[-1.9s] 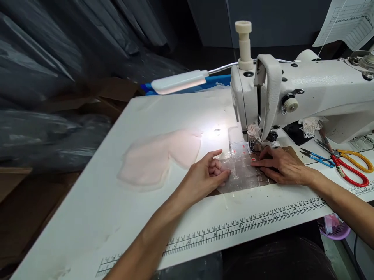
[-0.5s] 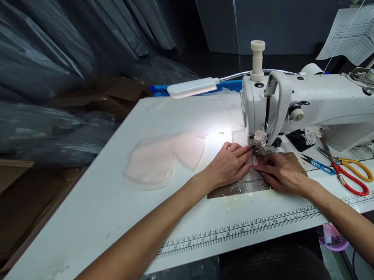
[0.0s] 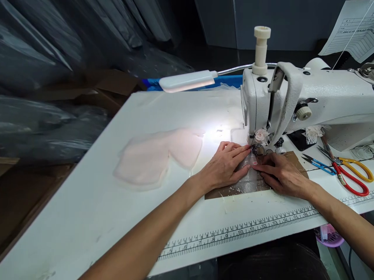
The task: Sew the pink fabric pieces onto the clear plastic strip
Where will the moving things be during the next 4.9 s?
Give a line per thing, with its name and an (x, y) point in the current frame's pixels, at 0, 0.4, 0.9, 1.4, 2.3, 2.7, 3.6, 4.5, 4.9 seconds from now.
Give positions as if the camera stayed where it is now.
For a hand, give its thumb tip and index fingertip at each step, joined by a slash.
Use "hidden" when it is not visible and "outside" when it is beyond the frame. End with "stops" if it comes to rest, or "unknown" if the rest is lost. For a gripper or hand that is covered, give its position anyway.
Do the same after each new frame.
sheer pale pink fabric piece: (247, 171) (246, 171) (248, 172) (249, 170) (248, 163) (251, 165) (252, 167) (253, 166) (251, 167)
left hand: (250, 165)/(254, 152) (250, 165)/(255, 153) (251, 165)/(253, 152) (250, 174)/(254, 167) (252, 167)/(252, 155) (251, 177)/(255, 173) (250, 170)/(253, 172) (253, 174)/(255, 175) (253, 181)/(254, 181)
right hand: (263, 173)/(251, 167) (264, 173)/(251, 167) (265, 173)/(252, 168) (264, 174)/(251, 167) (273, 160)/(261, 157) (273, 161)/(263, 158) (264, 161)/(259, 163) (266, 163)/(254, 161) (265, 168)/(253, 166)

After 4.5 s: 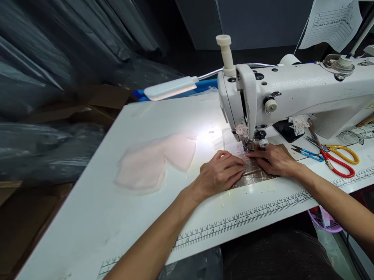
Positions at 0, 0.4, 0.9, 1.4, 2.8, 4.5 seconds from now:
sheer pale pink fabric piece: (244, 161) (242, 162) (240, 160) (239, 159) (233, 145) (223, 133)
left hand: (244, 168)/(246, 169) (244, 175)/(246, 175) (241, 174)/(244, 170) (240, 171)/(245, 164) (242, 166)/(242, 151) (216, 133)/(223, 128)
right hand: (257, 157)/(246, 157) (257, 162)/(245, 161) (255, 160)/(244, 155) (253, 161)/(244, 158) (260, 144)/(261, 152) unknown

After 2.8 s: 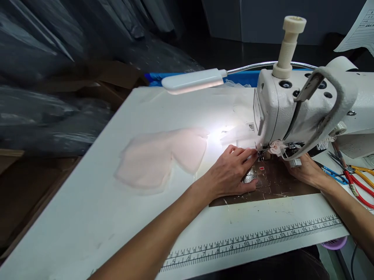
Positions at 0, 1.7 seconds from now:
sheer pale pink fabric piece: (250, 152) (241, 136)
left hand: (257, 177)/(259, 159) (235, 137)/(241, 131)

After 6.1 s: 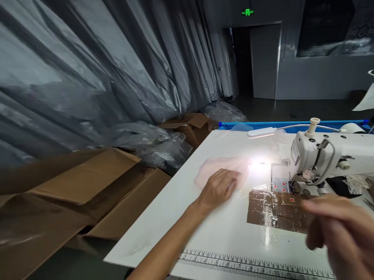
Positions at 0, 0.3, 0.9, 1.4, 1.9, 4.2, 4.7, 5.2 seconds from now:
sheer pale pink fabric piece: (230, 185) (296, 251) (290, 204) (292, 202) (292, 201) (281, 199) (284, 205) (282, 204)
left hand: (236, 179)/(237, 183) (302, 255)/(312, 227) (285, 193)/(280, 186) (283, 180)/(271, 186) (280, 180)/(270, 185) (282, 202)/(276, 188) (284, 200)/(272, 186) (283, 194)/(273, 184)
right hand: (309, 226)/(297, 207) (302, 264)/(289, 212) (309, 208)/(307, 203) (303, 190)/(306, 197) (302, 188)/(304, 196) (294, 203)/(286, 195) (301, 204)/(288, 202) (298, 200)/(286, 195)

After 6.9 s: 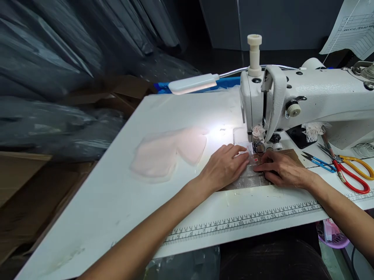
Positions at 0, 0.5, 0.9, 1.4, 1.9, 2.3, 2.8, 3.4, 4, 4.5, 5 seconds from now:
sheer pale pink fabric piece: (245, 168) (246, 167) (245, 167) (247, 167) (248, 166) (250, 166) (250, 164) (249, 159) (253, 161) stops
left hand: (247, 159)/(248, 158) (251, 158)/(253, 148) (250, 160)/(254, 149) (251, 161)/(254, 150) (252, 160)/(252, 148) (251, 168)/(253, 163) (251, 165)/(252, 156) (244, 150)/(246, 142) (250, 169)/(253, 171) stops
right hand: (265, 171)/(252, 172) (264, 168)/(253, 165) (263, 168)/(251, 164) (263, 168)/(252, 166) (263, 168)/(253, 166) (264, 167)/(253, 165) (262, 165)/(251, 162) (271, 155)/(259, 154) (269, 154)/(260, 155) (265, 161)/(255, 157) (265, 164)/(253, 162)

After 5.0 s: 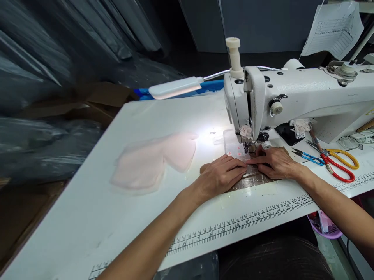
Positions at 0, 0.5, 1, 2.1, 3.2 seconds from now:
sheer pale pink fabric piece: (244, 163) (241, 161) (240, 160) (235, 149) (228, 105)
left hand: (244, 170)/(247, 172) (239, 175)/(245, 173) (240, 172)/(245, 165) (242, 167)/(243, 154) (233, 103)/(231, 109)
right hand: (257, 164)/(246, 162) (255, 163)/(245, 159) (254, 163)/(245, 159) (263, 144)/(265, 153) (261, 148)/(263, 155)

